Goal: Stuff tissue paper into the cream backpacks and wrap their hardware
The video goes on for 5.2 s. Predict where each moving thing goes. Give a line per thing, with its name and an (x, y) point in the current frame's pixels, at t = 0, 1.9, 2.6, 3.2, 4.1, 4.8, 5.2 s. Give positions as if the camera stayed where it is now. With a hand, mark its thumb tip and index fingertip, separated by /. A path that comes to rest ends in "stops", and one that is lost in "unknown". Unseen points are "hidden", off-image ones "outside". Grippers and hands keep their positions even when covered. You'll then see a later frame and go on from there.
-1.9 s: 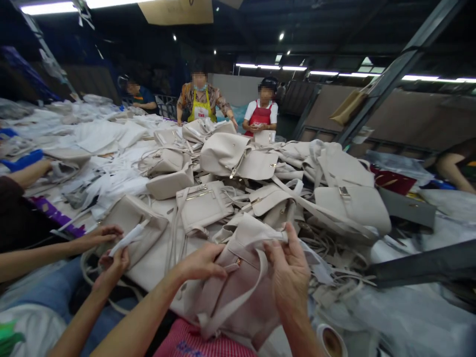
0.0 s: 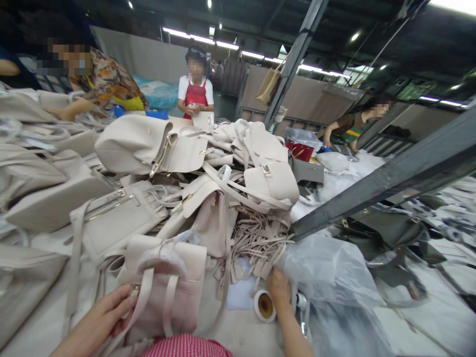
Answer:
cream backpack: (162, 285) (161, 288) (140, 298) (151, 291) (154, 291) (157, 285) (161, 284)
small white tissue piece: hidden (114, 342) (93, 340) (116, 323) (114, 320) (117, 317) (117, 324)
left hand: (145, 296)/(132, 311) (133, 300)/(135, 299) (110, 325)/(111, 327) (120, 322)/(112, 318) (122, 319)/(116, 334) (123, 317)/(121, 326) (123, 314)/(130, 321)
right hand: (270, 274)/(270, 272) outside/(109, 321) (88, 339)/(74, 342) (104, 323)/(121, 316) (106, 329)/(119, 317) (107, 318)/(124, 312) (111, 317)/(125, 312)

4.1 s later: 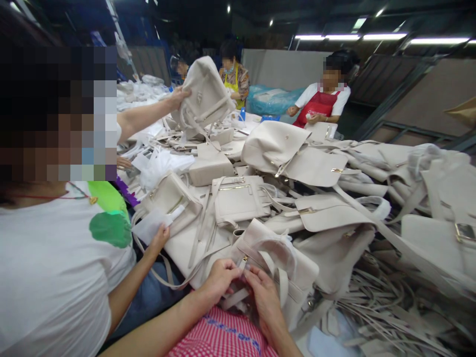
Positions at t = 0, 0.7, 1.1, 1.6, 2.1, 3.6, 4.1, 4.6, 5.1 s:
cream backpack: (274, 270) (276, 266) (277, 267) (278, 268) (274, 263) (259, 262) (258, 261) (268, 275) (275, 264)
left hand: (246, 270)/(239, 276) (245, 269)/(242, 273) (244, 267)/(245, 274) (247, 263)/(240, 271) (246, 262)/(238, 269) (242, 262)/(246, 263) (242, 262)/(247, 262) (249, 261)/(244, 269) (242, 267)/(241, 278)
right hand: (244, 270)/(244, 267) (244, 263)/(246, 266) stops

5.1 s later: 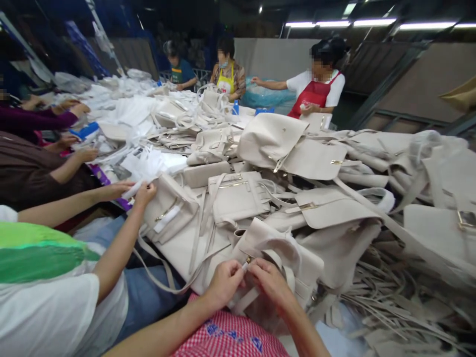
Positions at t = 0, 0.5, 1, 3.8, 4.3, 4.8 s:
cream backpack: (279, 266) (280, 264) (280, 271) (175, 154) (171, 153) (171, 153)
cream backpack: (336, 230) (336, 230) (336, 230) (336, 230) (333, 225) (349, 247)
left hand: (244, 271)/(244, 282) (241, 270)/(244, 259) (246, 271)/(247, 269) (197, 147)/(195, 146) (306, 200)/(300, 202) (326, 239)/(313, 235)

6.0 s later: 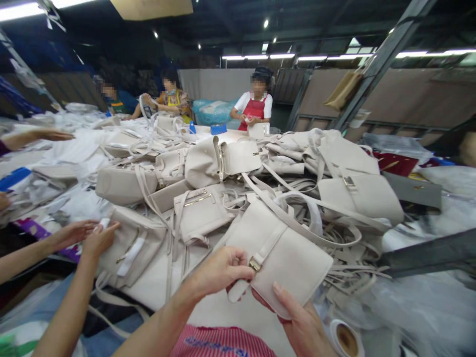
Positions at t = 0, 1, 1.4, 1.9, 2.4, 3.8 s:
cream backpack: (275, 260) (271, 261) (269, 262) (266, 257) (281, 252) (264, 247)
left hand: (253, 276)/(244, 273) (241, 277)/(244, 283) (241, 280)/(244, 280) (230, 268)/(231, 277) (189, 312)/(193, 320) (304, 203)/(299, 209)

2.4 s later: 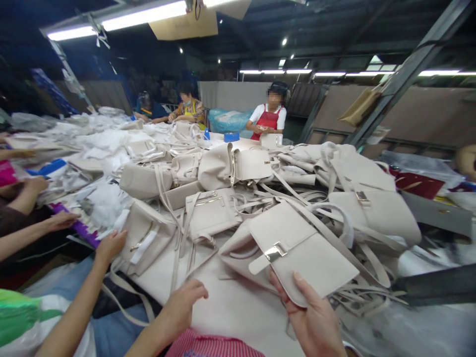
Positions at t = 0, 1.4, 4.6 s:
cream backpack: (286, 256) (270, 246) (245, 260)
left hand: (195, 302)/(197, 309) (310, 203)/(305, 208) (273, 270)/(288, 262)
right hand: (293, 269)/(299, 256) (272, 241)/(263, 236) (231, 313)/(221, 292)

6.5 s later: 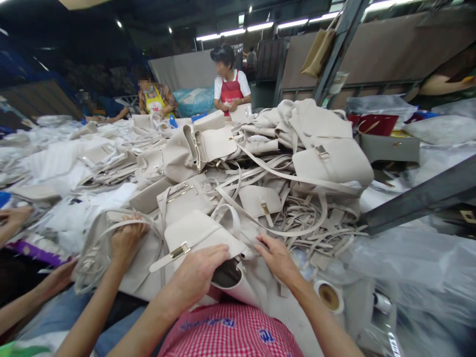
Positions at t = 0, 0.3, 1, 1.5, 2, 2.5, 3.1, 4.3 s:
left hand: (206, 268)/(231, 260) (214, 262)/(234, 254) (220, 237)/(230, 243) (234, 249)/(245, 255) (256, 268)/(263, 280) (257, 277)/(261, 285) (255, 283)/(253, 288) (257, 277)/(255, 279)
right hand: (259, 246)/(255, 241) (252, 269)/(244, 263) (232, 254)/(230, 246) (252, 249)/(244, 256) (260, 265)/(255, 285) (269, 284)/(266, 278) (263, 288)/(261, 294) (265, 280)/(255, 272)

